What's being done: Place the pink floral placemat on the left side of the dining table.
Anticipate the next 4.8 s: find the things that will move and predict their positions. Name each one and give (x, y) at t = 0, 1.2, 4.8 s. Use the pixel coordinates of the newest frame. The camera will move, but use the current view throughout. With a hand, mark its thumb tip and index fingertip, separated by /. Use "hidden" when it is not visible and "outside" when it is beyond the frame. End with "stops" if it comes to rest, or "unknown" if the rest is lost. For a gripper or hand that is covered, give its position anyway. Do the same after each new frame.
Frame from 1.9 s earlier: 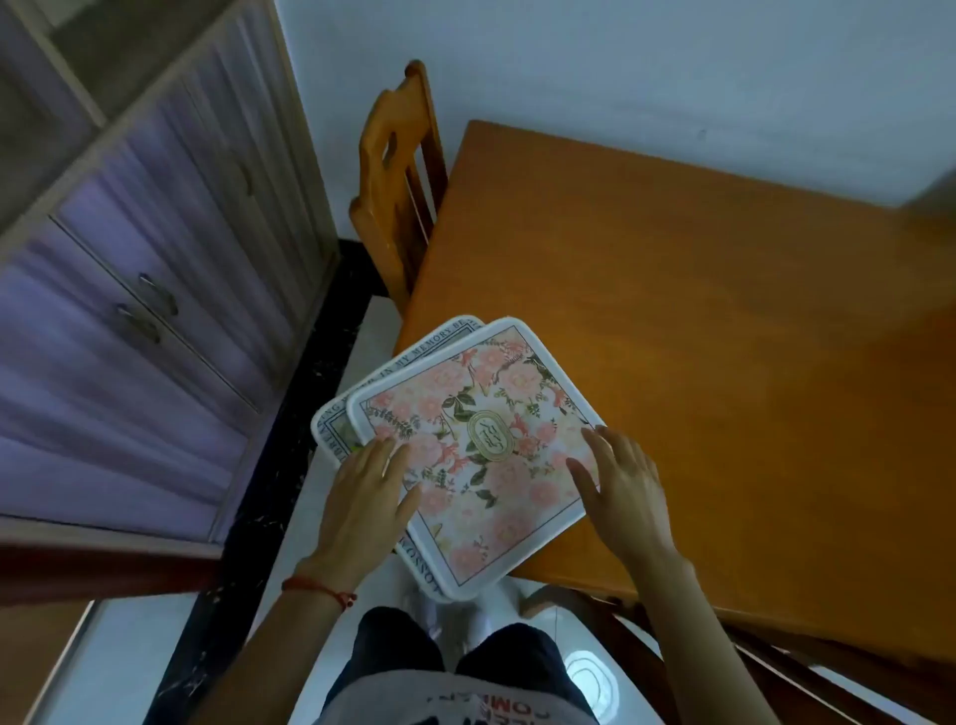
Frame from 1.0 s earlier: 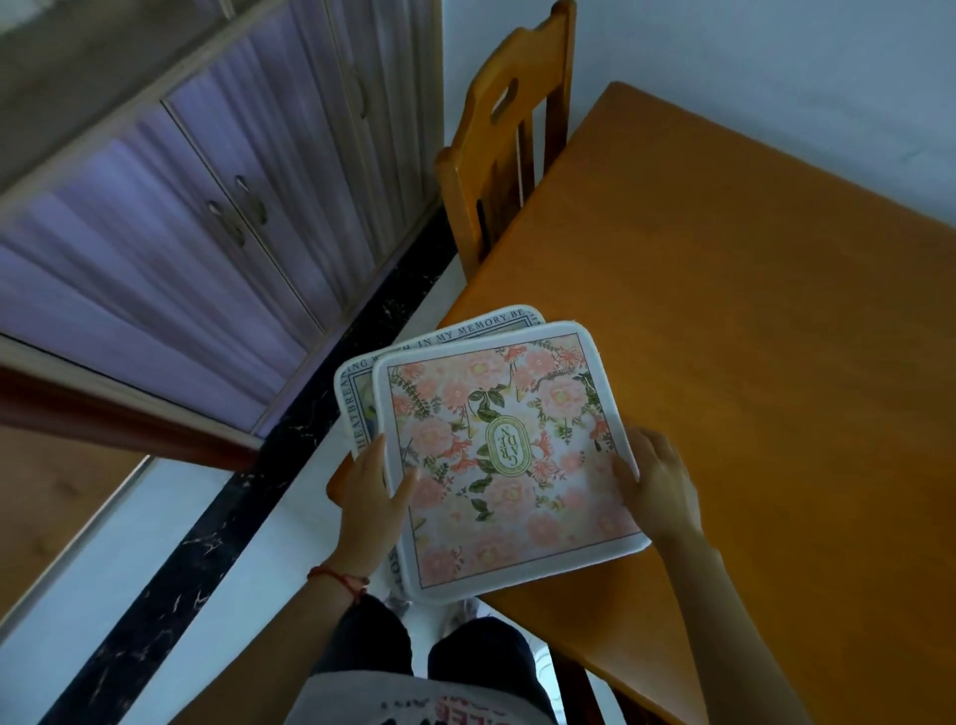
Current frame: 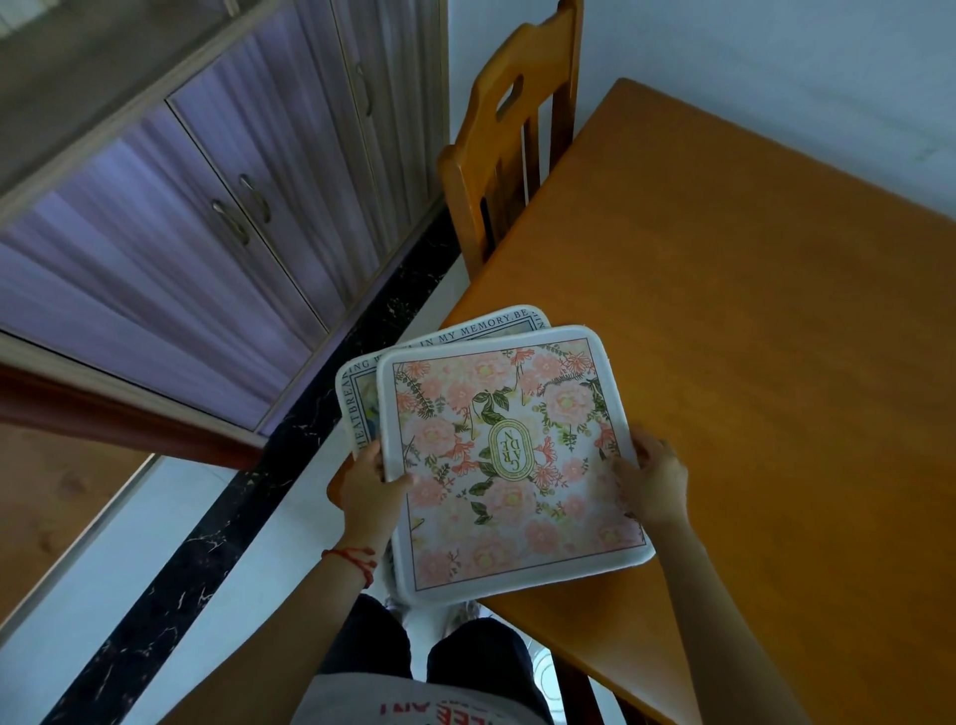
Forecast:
pale pink floral placemat: (508, 450) (545, 469) (821, 604)
left hand: (416, 477)/(409, 454) (446, 423)/(446, 396) (702, 569)/(692, 539)
right hand: (611, 456)/(623, 431) (652, 531)/(667, 538) outside/(952, 697)

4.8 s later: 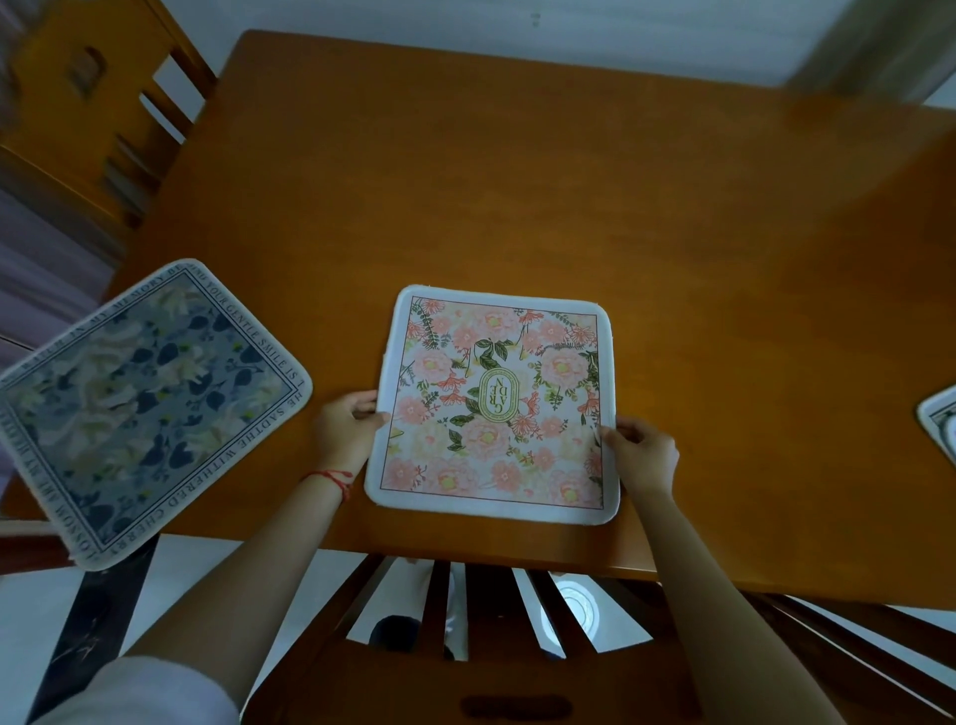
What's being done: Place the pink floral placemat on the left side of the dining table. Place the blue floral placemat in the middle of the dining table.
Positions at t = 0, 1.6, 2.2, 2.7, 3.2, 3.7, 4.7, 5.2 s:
right hand: (604, 428)/(605, 420) (611, 430)/(616, 422) (584, 424)/(591, 405) (505, 444)/(511, 407) (300, 472)/(343, 429) (194, 479)/(232, 435) (149, 447)/(204, 433) (150, 465)/(201, 455)

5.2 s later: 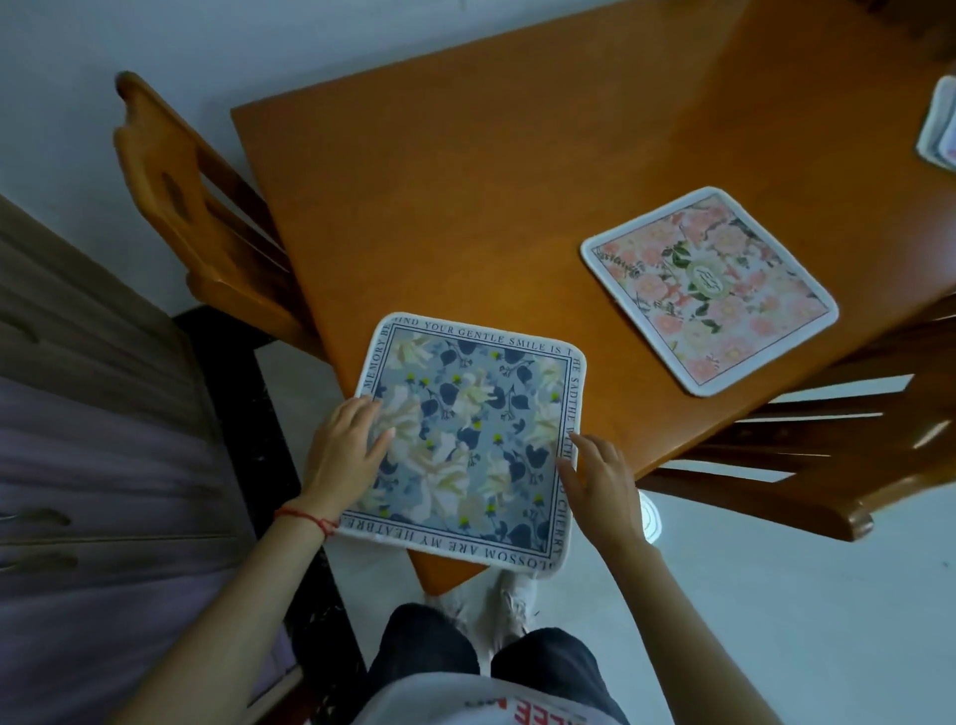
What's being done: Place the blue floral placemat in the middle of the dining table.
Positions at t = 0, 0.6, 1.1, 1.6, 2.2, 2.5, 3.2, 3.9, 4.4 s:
blue floral placemat with lettered border: (465, 437) (463, 433) (462, 441) (484, 487) (573, 607) (626, 666) outside outside outside
left hand: (393, 425)/(377, 407) (367, 417)/(362, 401) (363, 420)/(357, 412) (379, 460)/(377, 448) (468, 555)/(470, 549) (527, 597)/(526, 585) (688, 638)/(693, 630) (884, 686)/(874, 661) outside
right hand: (557, 457)/(570, 434) (562, 446)/(570, 438) (565, 451)/(573, 451) (593, 507)/(599, 503) (692, 662)/(696, 660) outside outside outside outside

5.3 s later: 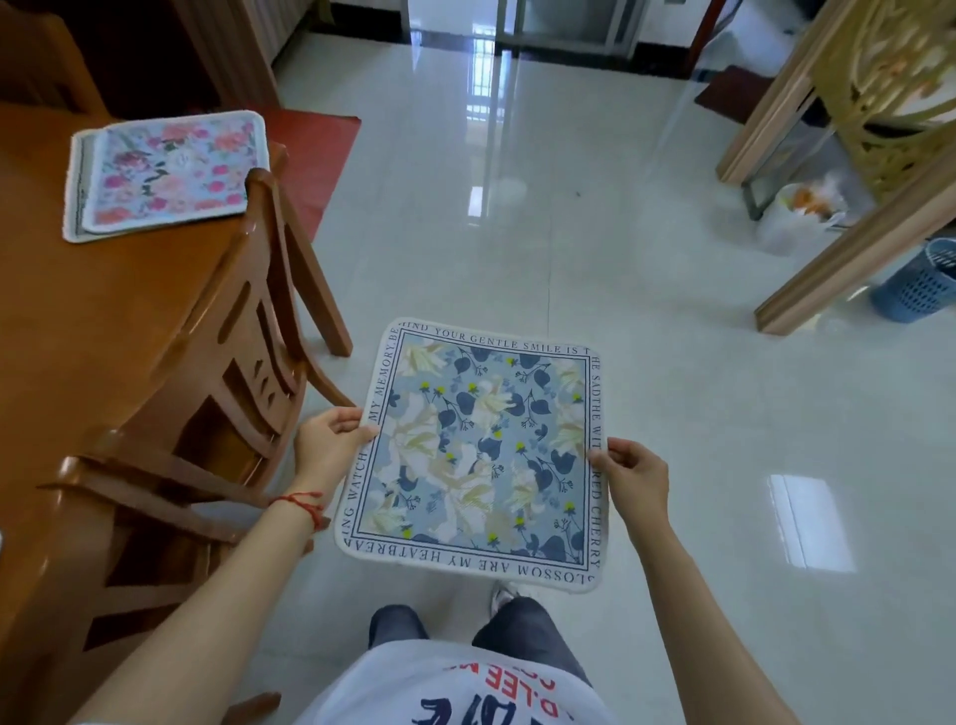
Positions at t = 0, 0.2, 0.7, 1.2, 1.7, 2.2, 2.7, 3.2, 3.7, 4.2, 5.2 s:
blue floral placemat with lettered border: (480, 445) (503, 396) (493, 316) (453, 259) (421, 225) (407, 226) (387, 227) (277, 231) (134, 240) (49, 257) (37, 319)
left hand: (377, 428)/(368, 416) (400, 388)/(392, 379) (401, 326)/(391, 320) (366, 289)/(361, 279) (349, 285)/(338, 284) (342, 299)/(332, 295) (330, 312)/(321, 303) (206, 324)/(189, 313) (33, 337)/outside outside outside
right hand: (587, 450)/(593, 443) (603, 392)/(607, 386) (580, 303)/(584, 299) (529, 236)/(528, 232) (475, 180)/(472, 176) (432, 167)/(426, 161) (411, 166)/(401, 165) (313, 164)/(304, 162) (191, 167)/(188, 164) (98, 184)/(97, 183) (83, 250)/(91, 251)

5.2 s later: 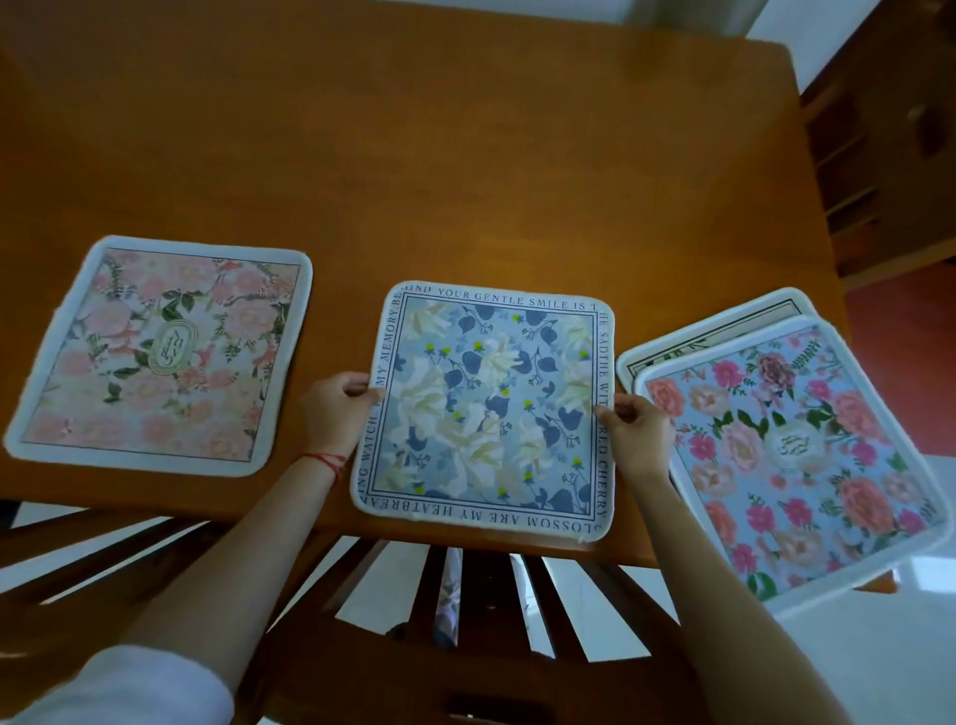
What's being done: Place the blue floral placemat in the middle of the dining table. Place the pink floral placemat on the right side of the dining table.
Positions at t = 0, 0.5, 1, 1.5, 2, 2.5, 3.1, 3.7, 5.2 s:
left hand: (385, 385)/(372, 377) (389, 377)/(381, 366) (385, 376)/(379, 365) (382, 380)/(373, 368) (382, 379)/(372, 367) (381, 378)/(374, 367) (379, 380)/(367, 366) (453, 422)/(449, 383) (788, 529)/(737, 484)
right hand: (595, 403)/(601, 401) (599, 394)/(597, 394) (597, 394)/(595, 394) (594, 397)/(591, 397) (594, 394)/(591, 393) (595, 395)/(592, 389) (599, 401)/(595, 399) (590, 442)/(606, 410) (911, 555)/(921, 516)

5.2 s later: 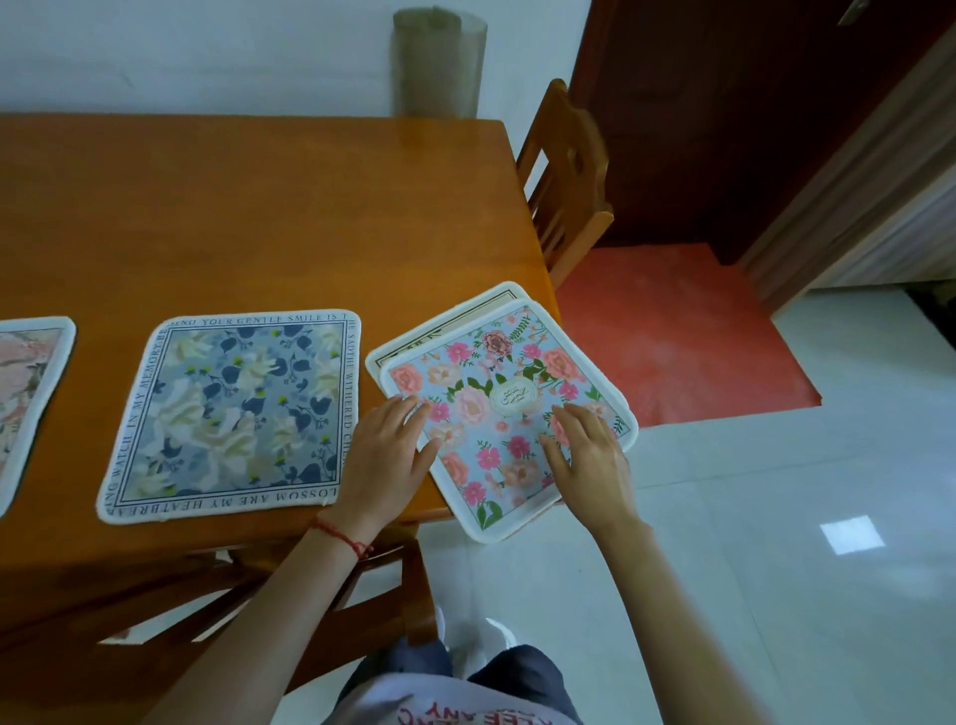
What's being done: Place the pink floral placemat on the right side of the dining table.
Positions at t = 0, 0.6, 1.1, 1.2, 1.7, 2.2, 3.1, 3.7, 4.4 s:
light blue placemat with pink roses: (508, 410) (508, 410) (508, 410) (508, 410) (512, 401) (509, 405) (528, 398) (533, 394) (560, 393)
left hand: (438, 436)/(423, 419) (464, 381)/(429, 389) (459, 411)/(431, 417) (452, 409)/(423, 419) (440, 420)/(413, 420) (433, 435)/(412, 441) (447, 427)/(439, 429) (454, 426)/(447, 423) (474, 401)/(462, 395)
right hand: (546, 439)/(555, 411) (562, 374)/(555, 352) (564, 353)/(555, 342) (562, 352)/(556, 343) (563, 350)/(563, 339) (564, 347)/(567, 343) (590, 355)/(588, 356) (599, 358)/(601, 358) (640, 370)/(640, 368)

